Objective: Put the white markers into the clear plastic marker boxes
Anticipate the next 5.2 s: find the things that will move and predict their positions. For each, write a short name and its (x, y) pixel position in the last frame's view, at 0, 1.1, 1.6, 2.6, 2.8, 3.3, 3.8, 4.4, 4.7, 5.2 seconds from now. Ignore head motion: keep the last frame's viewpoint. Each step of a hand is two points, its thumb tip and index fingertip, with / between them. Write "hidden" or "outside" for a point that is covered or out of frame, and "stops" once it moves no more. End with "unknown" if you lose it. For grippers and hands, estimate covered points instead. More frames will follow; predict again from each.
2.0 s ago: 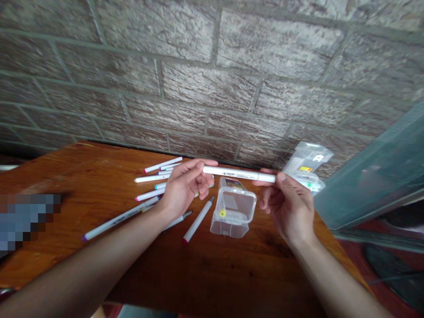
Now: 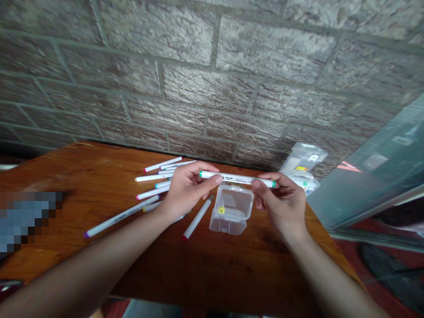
left hand: (226, 179)/(219, 174) (223, 177)/(219, 174) (220, 176)/(219, 172) (223, 178)/(220, 174) (222, 176)/(220, 173) (222, 176)/(220, 173) (226, 182)/(220, 174) (224, 179)/(220, 174) (222, 177)/(219, 173) (217, 171)/(219, 170)

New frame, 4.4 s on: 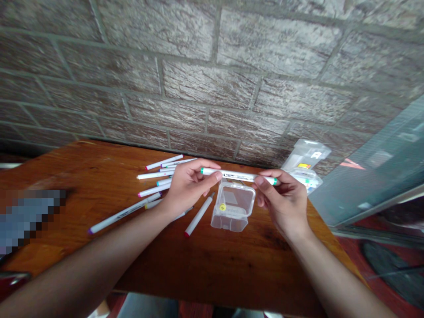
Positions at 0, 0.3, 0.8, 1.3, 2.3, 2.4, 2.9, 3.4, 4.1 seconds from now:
left hand: (225, 176)/(221, 171) (223, 174)/(220, 170) (218, 168)/(220, 167) (211, 163)/(217, 162) (208, 160)/(216, 159) (208, 160)/(216, 159) (206, 159)/(215, 159) (207, 160)/(215, 161) (208, 162)/(214, 162)
right hand: (255, 178)/(259, 176) (254, 178)/(258, 176) (261, 174)/(259, 172) (267, 171)/(258, 168) (272, 170)/(260, 167) (273, 170)/(261, 167) (273, 170)/(261, 169) (274, 171)/(262, 169) (267, 171)/(260, 170)

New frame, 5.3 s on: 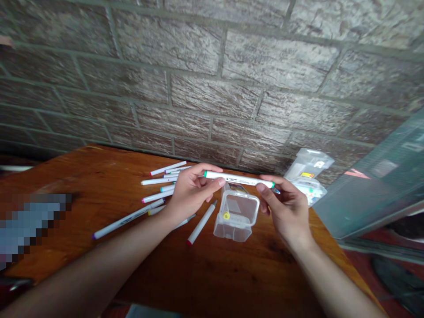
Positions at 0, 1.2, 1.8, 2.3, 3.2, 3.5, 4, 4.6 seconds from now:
white marker with green ends: (239, 179) (295, 168) (274, 167) (255, 152) (261, 163) stops
left hand: (226, 182)/(222, 174) (329, 179)/(304, 167) (279, 169)/(281, 162) (253, 158)/(258, 153) (256, 167)/(261, 161) (258, 168)/(263, 161) (257, 169)/(265, 161) (259, 167)/(267, 160)
right hand: (257, 185)/(259, 177) (275, 180)/(269, 176) (268, 173)/(265, 160) (246, 152)/(237, 144) (250, 162)/(238, 155) (249, 163)/(239, 156) stops

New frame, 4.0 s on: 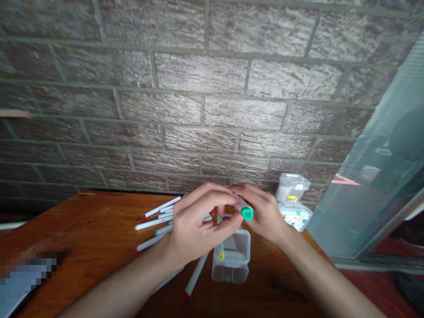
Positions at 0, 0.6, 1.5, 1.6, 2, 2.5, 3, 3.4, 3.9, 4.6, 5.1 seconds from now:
white marker with green ends: (242, 204) (242, 205) (248, 208) (237, 207) (242, 206) (226, 182) (235, 204) (237, 216) (238, 203) (241, 196) (237, 200)
left hand: (237, 211)/(239, 207) (238, 209)/(240, 207) (241, 212)/(242, 209) (240, 211)/(243, 207) (239, 210)/(242, 207) (222, 187)/(217, 173) (232, 205)/(233, 203) (234, 208)/(236, 206) (231, 202)/(233, 200) stops
right hand: (233, 202)/(225, 196) (233, 203)/(226, 195) (234, 203)/(226, 198) (234, 203)/(226, 199) (233, 203)/(227, 197) (240, 193)/(236, 186) (234, 212)/(235, 203) (236, 222)/(233, 215) (237, 211)/(239, 202) (241, 203)/(243, 193) (237, 207)/(235, 195)

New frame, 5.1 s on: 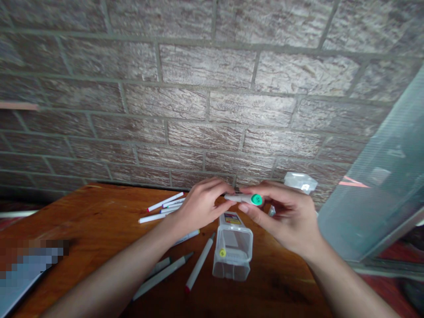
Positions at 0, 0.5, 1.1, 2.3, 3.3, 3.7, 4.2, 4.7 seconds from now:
white marker with green ends: (240, 198) (237, 203) (235, 207) (242, 197) (247, 185) (232, 201) (232, 205) (235, 204)
left hand: (235, 201)/(233, 198) (235, 201)/(228, 199) (234, 201)/(230, 198) (249, 212)/(247, 201) (228, 197)/(229, 196) (223, 194)/(227, 191) (221, 197)/(223, 194) (225, 196)/(224, 196)
right hand: (241, 206)/(239, 193) (239, 214)/(233, 198) (239, 220)/(233, 208) (244, 189)/(237, 188) (259, 174)/(267, 179) (233, 218)/(235, 205) (235, 220)/(226, 207) (239, 219)/(235, 205)

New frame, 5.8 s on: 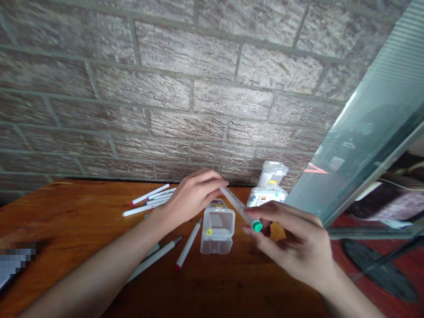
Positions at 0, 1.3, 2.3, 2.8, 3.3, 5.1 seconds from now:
white marker with green ends: (237, 205) (260, 227) (255, 254) hidden hidden (212, 222)
left hand: (222, 190)/(229, 187) (210, 185)/(222, 185) (234, 242)/(237, 240) (219, 208)/(228, 204) (214, 208)/(219, 213) (217, 200)/(216, 207)
right hand: (251, 228)/(245, 216) (289, 237)/(290, 227) unknown

